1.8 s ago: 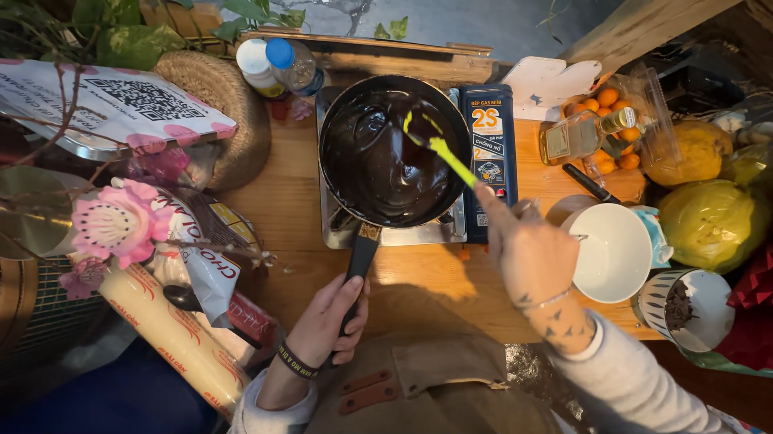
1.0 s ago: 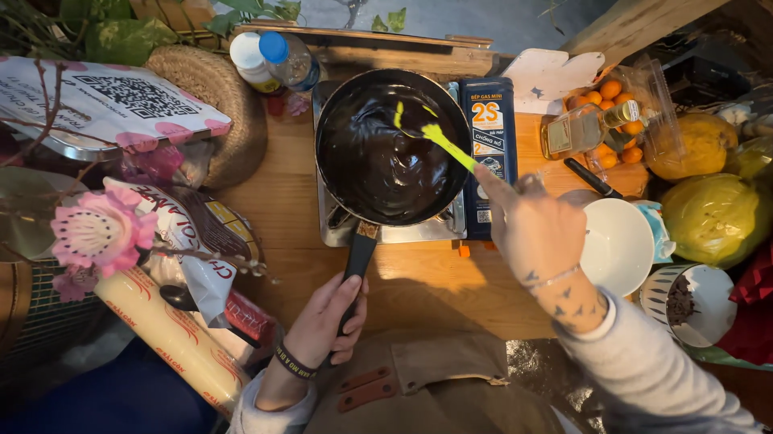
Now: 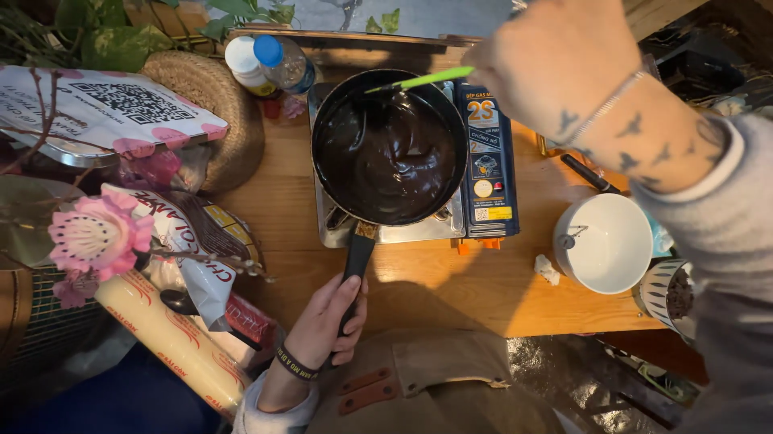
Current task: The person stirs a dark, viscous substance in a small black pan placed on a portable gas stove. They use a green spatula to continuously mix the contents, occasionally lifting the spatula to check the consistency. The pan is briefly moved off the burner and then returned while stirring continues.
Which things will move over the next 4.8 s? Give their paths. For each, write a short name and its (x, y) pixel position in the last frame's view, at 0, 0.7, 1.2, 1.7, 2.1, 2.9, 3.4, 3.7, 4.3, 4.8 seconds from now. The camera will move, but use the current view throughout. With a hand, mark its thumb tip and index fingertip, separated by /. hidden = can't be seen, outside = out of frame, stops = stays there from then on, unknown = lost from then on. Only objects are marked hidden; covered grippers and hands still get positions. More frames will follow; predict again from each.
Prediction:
lime green spatula: (432, 78) (460, 209) (355, 189) (445, 182) (440, 187) (462, 223) (534, 252) (531, 217) (515, 244) (504, 218)
right hand: (476, 61)/(519, 82) (483, 206)/(518, 222) (363, 202)/(362, 233) (469, 193)/(446, 216) (486, 260)/(468, 212) (496, 255)/(469, 239) (595, 296)/(564, 276) (596, 267)/(564, 230) (597, 334)/(561, 268) (566, 267)/(543, 240)

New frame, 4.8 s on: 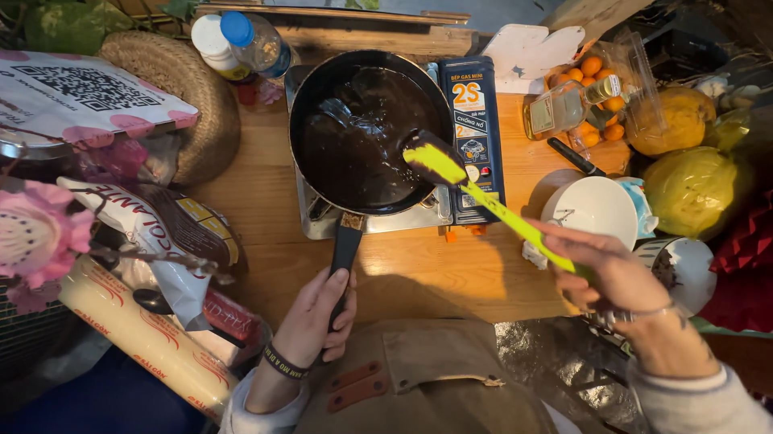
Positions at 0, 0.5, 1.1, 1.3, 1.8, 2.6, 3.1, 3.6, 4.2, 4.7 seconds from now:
lime green spatula: (489, 203) (495, 199) (499, 214) (479, 199) (499, 208) (480, 213) (466, 150) (394, 57) (465, 157) (407, 208)
right hand: (551, 250)/(528, 224) (569, 266)/(537, 244) (583, 286)/(562, 252) (523, 248)/(509, 218) (554, 281)/(547, 240) (537, 255)/(513, 227) (576, 178)/(532, 151) (477, 36)/(476, 75) (485, 156)/(488, 175) (440, 204)/(446, 242)

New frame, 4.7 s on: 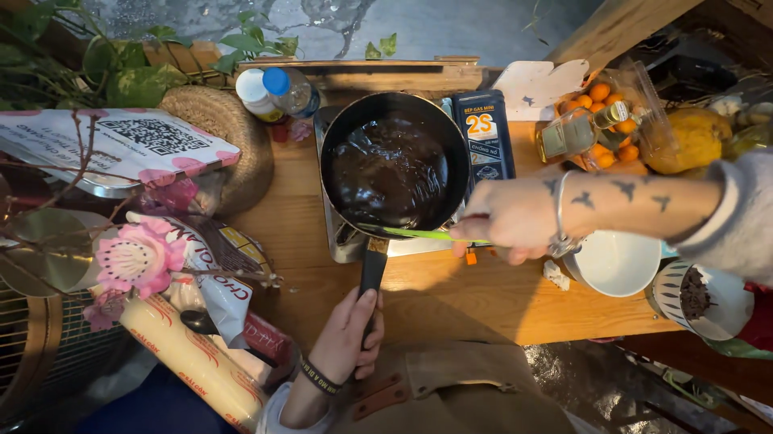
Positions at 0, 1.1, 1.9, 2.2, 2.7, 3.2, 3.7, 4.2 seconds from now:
lime green spatula: (425, 234) (445, 175) (427, 217) (438, 183) (453, 200) (470, 112) (458, 226) (384, 198)
right hand: (455, 230)/(462, 264) (481, 223)/(480, 185) (487, 252)/(451, 224) (491, 231)/(469, 206) (522, 238)/(493, 214) (543, 95)/(565, 111) (487, 218)/(510, 244) (404, 236)/(412, 249)

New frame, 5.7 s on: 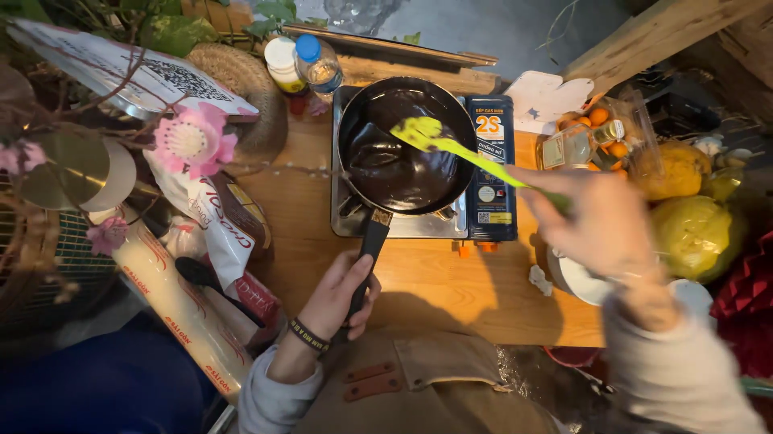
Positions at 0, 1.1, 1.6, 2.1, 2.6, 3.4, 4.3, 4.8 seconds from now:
small black frying pan: (407, 146) (405, 149) (406, 148) (410, 149) (412, 147) (416, 144) (415, 154) (451, 290)
lime green spatula: (476, 159) (463, 190) (443, 212) (464, 103) (510, 129) (387, 182) (513, 218) (543, 329)
left hand: (368, 258)/(375, 259) (370, 279)/(364, 265) (370, 279)/(364, 261) (373, 281)/(367, 262) (375, 278)/(368, 261) (381, 282)/(374, 260) (409, 269)/(389, 279) outside
right hand: (533, 196)/(508, 169) (513, 233)/(494, 222) (485, 250)/(467, 225) (509, 109)/(497, 98) (521, 126)/(530, 129) (400, 203)/(400, 232) (565, 267)/(548, 237) (595, 390)/(576, 351)

